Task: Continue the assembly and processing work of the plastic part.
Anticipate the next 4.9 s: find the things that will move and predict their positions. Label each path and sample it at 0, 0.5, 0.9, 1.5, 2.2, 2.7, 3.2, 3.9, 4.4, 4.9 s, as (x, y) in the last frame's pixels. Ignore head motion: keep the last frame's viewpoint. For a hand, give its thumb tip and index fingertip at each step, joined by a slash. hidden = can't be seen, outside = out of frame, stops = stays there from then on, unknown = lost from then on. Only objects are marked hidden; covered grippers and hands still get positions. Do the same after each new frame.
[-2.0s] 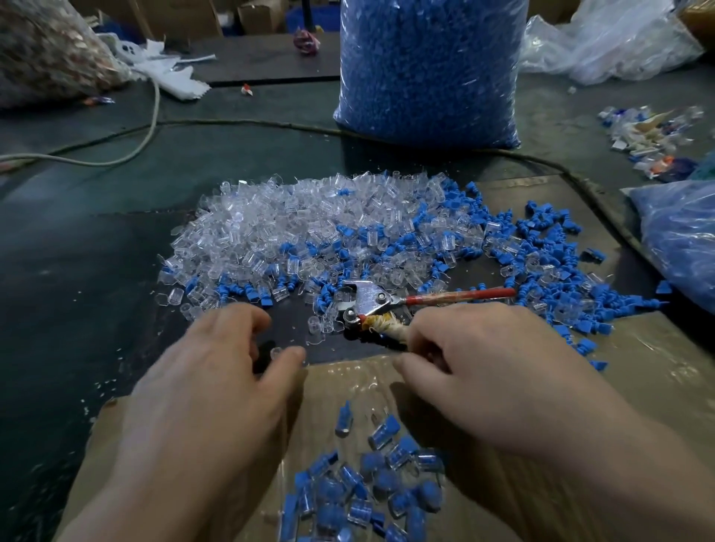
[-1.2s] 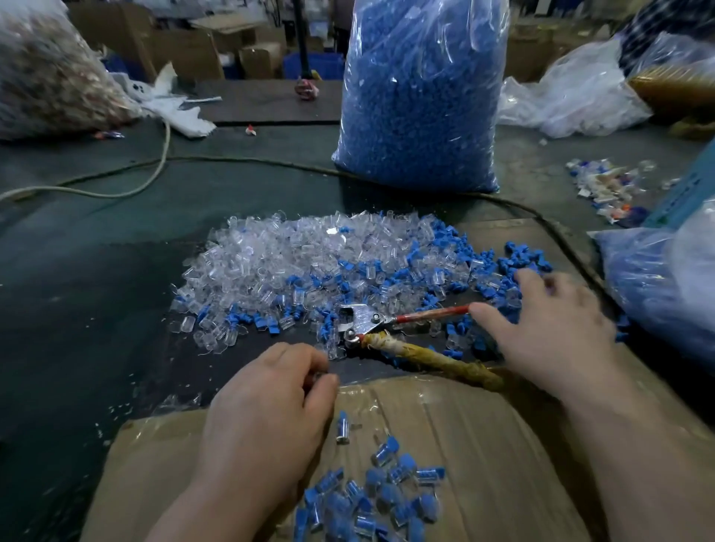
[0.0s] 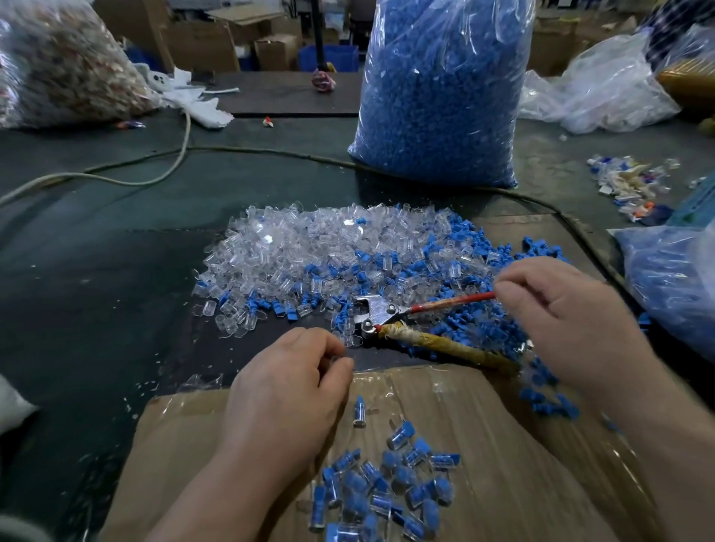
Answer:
pliers with red and yellow handles: (419, 327) (419, 327) (419, 327) (419, 327) (419, 327) (419, 327) (409, 325) (426, 309) (423, 351) (420, 349)
clear plastic cap: hidden hidden hidden (354, 332) (375, 356) (369, 354) (349, 346) (336, 331) (338, 338) (343, 338)
small blue plastic insert: hidden hidden hidden (458, 357) (383, 358) (371, 353) (352, 341) (339, 324) (341, 332) (345, 333)
left hand: (355, 350)/(351, 350) (353, 351)/(348, 354) (351, 352)/(346, 354) (350, 347)/(354, 335) (377, 369)/(379, 350) (373, 366)/(379, 341) (349, 352)/(349, 343) (335, 338)/(332, 326) (333, 347)/(332, 329) (343, 352)/(344, 332)
right hand: (499, 282)/(491, 294) (527, 441)/(534, 379) (493, 382)/(520, 398) (465, 363)/(454, 365) (383, 358)/(370, 340) (378, 353)/(356, 345) (414, 347)/(415, 278) (435, 348)/(431, 306) (437, 384)/(415, 326) (435, 387)/(411, 321)

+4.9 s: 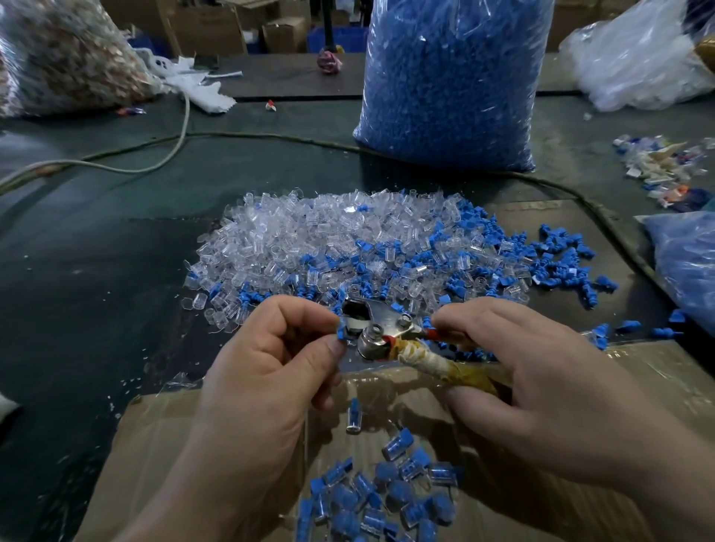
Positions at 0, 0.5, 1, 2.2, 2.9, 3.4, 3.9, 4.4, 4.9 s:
pliers with red and yellow handles: (425, 351) (425, 352) (426, 360) (400, 316) stops
clear plastic cap: (338, 338) (339, 337) (347, 346) (378, 372) hidden hidden hidden hidden hidden
small blue plastic insert: (341, 332) (342, 329) (348, 337) (382, 367) (398, 376) hidden hidden hidden hidden
left hand: (338, 353)/(340, 331) (337, 348)/(337, 321) (349, 363)/(348, 334) (373, 369)/(383, 356) (386, 362)/(388, 376) (406, 435)/(386, 431) (406, 400)/(382, 408) (372, 363)/(359, 388) (440, 402)/(399, 361)
right hand: (441, 395)/(415, 318) (445, 402)/(409, 319) (441, 405)/(404, 335) (381, 371)/(388, 365) (394, 371)/(410, 420) (486, 363)/(475, 329) (476, 345)/(473, 339) (483, 339)/(480, 340) (393, 365)/(393, 330)

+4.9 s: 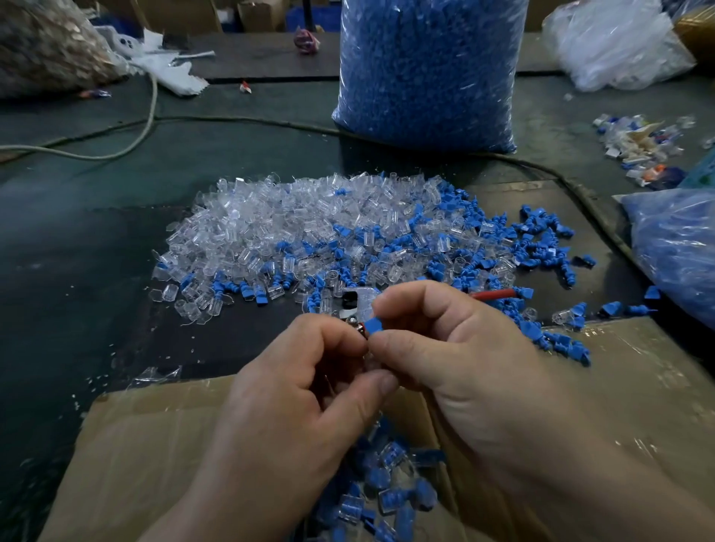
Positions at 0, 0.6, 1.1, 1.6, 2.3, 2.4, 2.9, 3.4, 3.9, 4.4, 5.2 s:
pliers with red and yellow handles: (374, 304) (374, 304) (374, 304) (374, 304) (374, 304) (374, 304) (398, 323) (393, 315) (406, 308) (397, 336) (400, 324)
clear plastic cap: (370, 361) (343, 346) (342, 338) (348, 335) (353, 340) (352, 342) (331, 342) (327, 337) (309, 319) (313, 322) (335, 342)
small blue plastic insert: (373, 326) (368, 347) (363, 340) (360, 337) (358, 339) (358, 340) (336, 335) (331, 331) (311, 311) (314, 313) (339, 336)
left hand: (415, 385)/(374, 344) (331, 359)/(349, 339) (353, 374)/(356, 333) (345, 348)/(356, 329) (356, 358)/(364, 334) (363, 365)/(370, 330) (338, 360)/(331, 346) (327, 345)/(327, 334) (311, 328)/(307, 315) (332, 327)/(315, 319) (325, 344)/(334, 334)
right hand: (368, 349)/(367, 313) (366, 362)/(341, 338) (365, 356)/(357, 339) (366, 334)/(361, 315) (358, 349)/(358, 351) (360, 343)/(357, 347) (407, 351)/(416, 266) (404, 336)/(397, 291) (418, 345)/(407, 292) (411, 372)/(388, 301) (408, 350)/(419, 305)

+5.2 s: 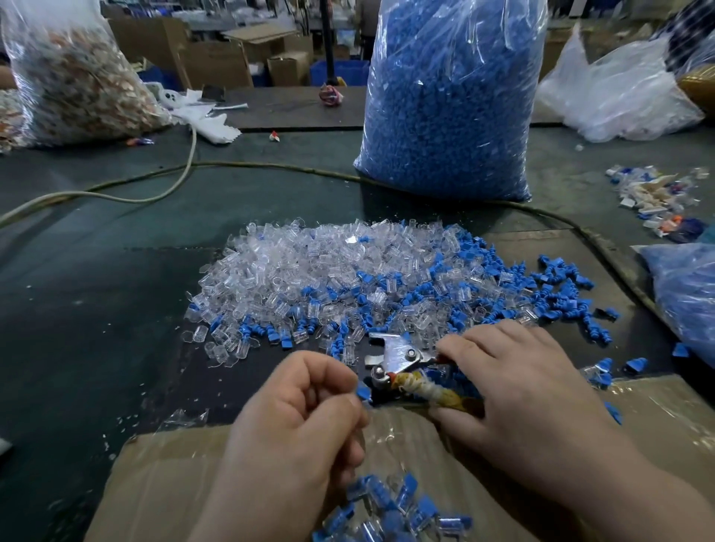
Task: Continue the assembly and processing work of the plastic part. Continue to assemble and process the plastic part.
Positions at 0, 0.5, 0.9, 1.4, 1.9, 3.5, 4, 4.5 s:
clear plastic cap: (361, 398) (388, 408) hidden hidden hidden hidden hidden hidden
small blue plastic insert: (364, 392) (391, 403) (381, 412) hidden hidden hidden hidden hidden
bunch of assembled blue and clear parts: (391, 512) (391, 512) (391, 512) (391, 512) outside hidden hidden hidden
left hand: (350, 399)/(361, 392) (389, 419)/(389, 391) (368, 383)/(366, 421) (385, 460)/(376, 456) (322, 377)/(341, 392) unknown
right hand: (431, 408)/(440, 358) (401, 400)/(410, 410) (383, 415)/(394, 426) (387, 430)/(400, 439) outside/(302, 492) unknown

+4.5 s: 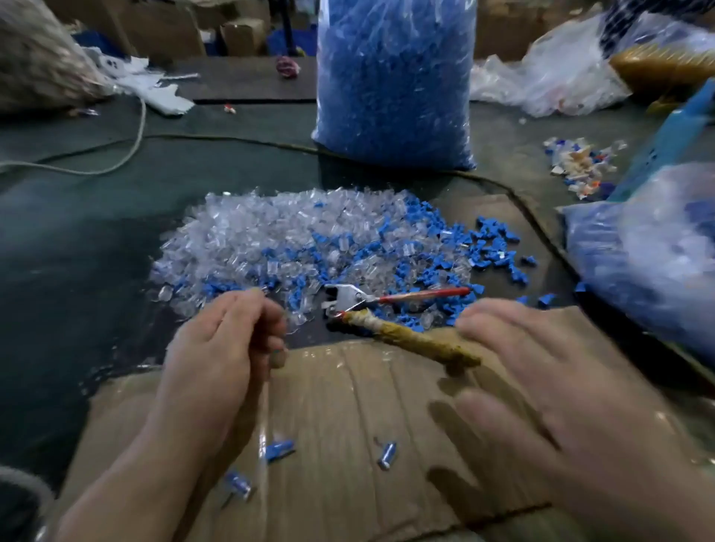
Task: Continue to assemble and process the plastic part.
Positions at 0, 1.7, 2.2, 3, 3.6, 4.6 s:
pliers with red and yellow handles: (389, 316) (389, 316) (389, 316) (376, 313) (437, 312) (536, 349)
heap of loose blue plastic inserts: (464, 263) (464, 263) (464, 263) (464, 263) (464, 263) (433, 284)
right hand: (462, 377)/(456, 320) (656, 152)/(650, 193) (595, 243)/(597, 268) (398, 345)/(404, 306) (453, 348)/(454, 298) (424, 227)/(439, 211)

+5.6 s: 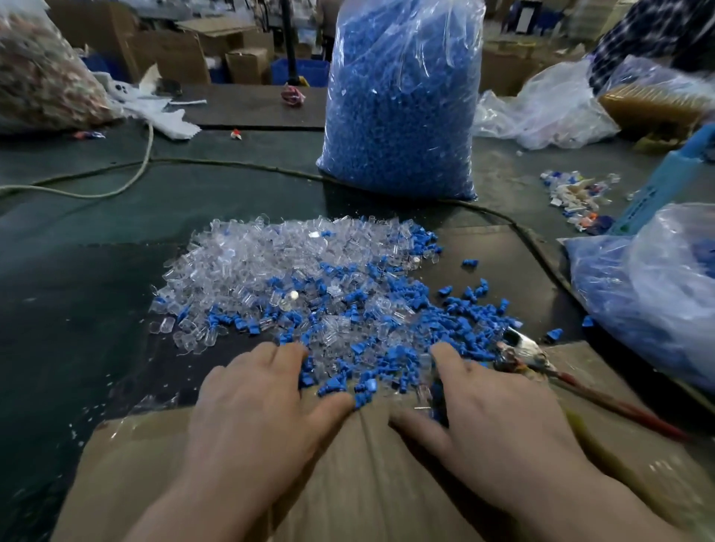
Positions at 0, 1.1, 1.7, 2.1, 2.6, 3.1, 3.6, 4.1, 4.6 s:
pliers with red and yellow handles: (564, 391) (564, 391) (564, 391) (564, 391) (564, 391) (564, 391) (564, 391) (522, 361) (537, 367)
heap of loose blue plastic inserts: (436, 335) (446, 323) stops
clear plastic cap: hidden hidden (322, 354) (332, 354) (341, 365) (337, 365) (325, 366) (309, 360) (312, 361)
small blue plastic insert: hidden hidden hidden (350, 360) (361, 349) (343, 364) (329, 367) (312, 353) (315, 354)
left hand: (362, 380)/(314, 332) (309, 359)/(323, 329) (325, 366)/(327, 345) (332, 375)/(339, 354) (358, 391)/(349, 365) (341, 382)/(345, 363) (331, 374)/(341, 354) (320, 370)/(311, 355) (318, 365)/(315, 354)
right hand: (395, 425)/(419, 351) (367, 400)/(376, 386) (373, 357)/(373, 363) (358, 363)/(348, 356) (361, 351)/(357, 346) (347, 362)/(344, 359) (337, 381)/(324, 363) (482, 430)/(505, 350) (528, 396)/(538, 357)

